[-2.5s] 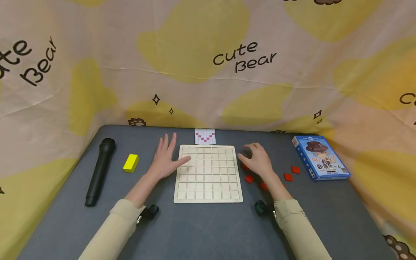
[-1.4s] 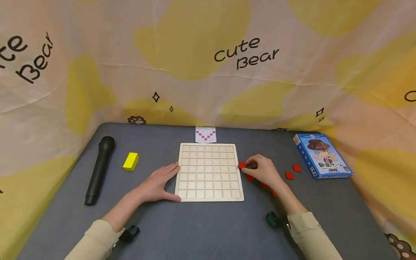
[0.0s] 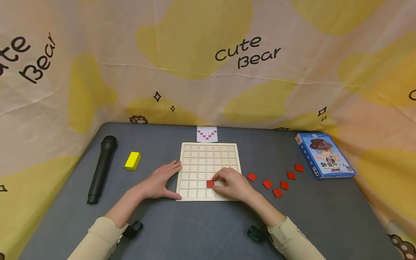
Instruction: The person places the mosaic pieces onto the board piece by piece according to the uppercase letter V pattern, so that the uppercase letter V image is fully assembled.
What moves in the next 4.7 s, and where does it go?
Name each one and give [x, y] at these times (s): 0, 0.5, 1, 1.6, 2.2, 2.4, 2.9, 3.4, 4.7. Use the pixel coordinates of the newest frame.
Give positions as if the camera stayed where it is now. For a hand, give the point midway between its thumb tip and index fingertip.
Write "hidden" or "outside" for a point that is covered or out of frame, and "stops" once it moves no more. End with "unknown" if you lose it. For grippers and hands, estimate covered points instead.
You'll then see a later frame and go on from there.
red square mosaic tile: [252, 177] [252, 177] [251, 177] [251, 177] [239, 175] [227, 175] [205, 176] [202, 176] [202, 176]
right hand: [211, 185] [232, 178] [252, 178] [251, 179] [238, 177] [227, 177] [206, 177] [202, 177] [240, 176]

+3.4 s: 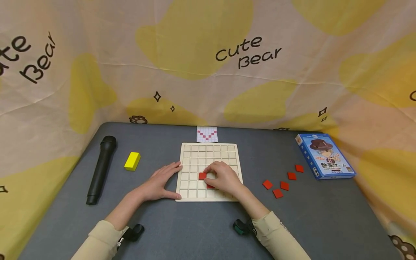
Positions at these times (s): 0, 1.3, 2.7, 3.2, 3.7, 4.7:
red square mosaic tile: [267, 185] hidden [267, 181] [256, 177] [229, 171] [194, 168]
right hand: [203, 177] [240, 176] [268, 183] [257, 179] [229, 174] [195, 169]

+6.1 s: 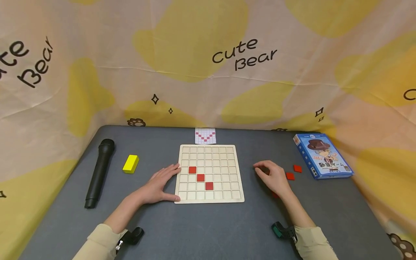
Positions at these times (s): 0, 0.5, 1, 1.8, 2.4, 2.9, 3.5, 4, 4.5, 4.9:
red square mosaic tile: [297, 168] [294, 168] [279, 167] [274, 168] [255, 164] [231, 163] [206, 164] [192, 162] [185, 162] [184, 163]
right hand: [253, 168] [287, 166] [277, 167] [276, 171] [255, 167] [231, 165] [206, 165] [191, 163] [185, 163] [184, 163]

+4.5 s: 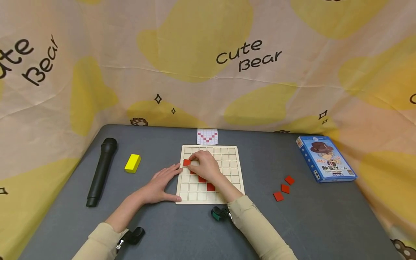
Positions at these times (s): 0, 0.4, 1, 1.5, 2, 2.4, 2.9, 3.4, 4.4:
red square mosaic tile: [285, 188] [285, 188] [285, 188] [285, 188] [285, 188] [285, 188] [285, 188] [283, 187] [253, 177]
right hand: [186, 163] [186, 163] [197, 164] [224, 163] [250, 173] [272, 183] [285, 190] [282, 189] [252, 179]

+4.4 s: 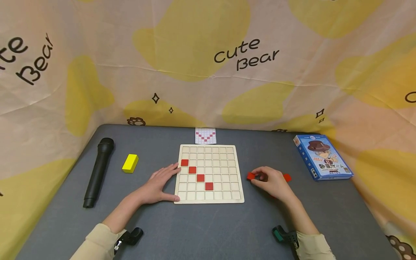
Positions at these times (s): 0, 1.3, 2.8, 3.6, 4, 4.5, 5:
red square mosaic tile: [251, 176] [217, 177] stops
red square mosaic tile: [277, 195] [277, 195] hidden [272, 190] [263, 183] [246, 178] [241, 174]
right hand: [250, 178] [217, 178] [261, 184] [270, 191] [261, 184] [245, 179] [240, 174]

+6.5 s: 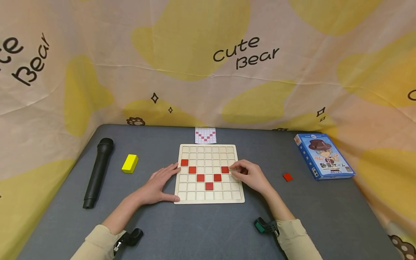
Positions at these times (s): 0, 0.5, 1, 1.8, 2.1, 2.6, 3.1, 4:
red square mosaic tile: [287, 177] [287, 177] [286, 176] [284, 175] [277, 173] [275, 174] [264, 169] hidden
right hand: [229, 172] [244, 173] [269, 173] [279, 174] [274, 173] [274, 173] [263, 169] unknown

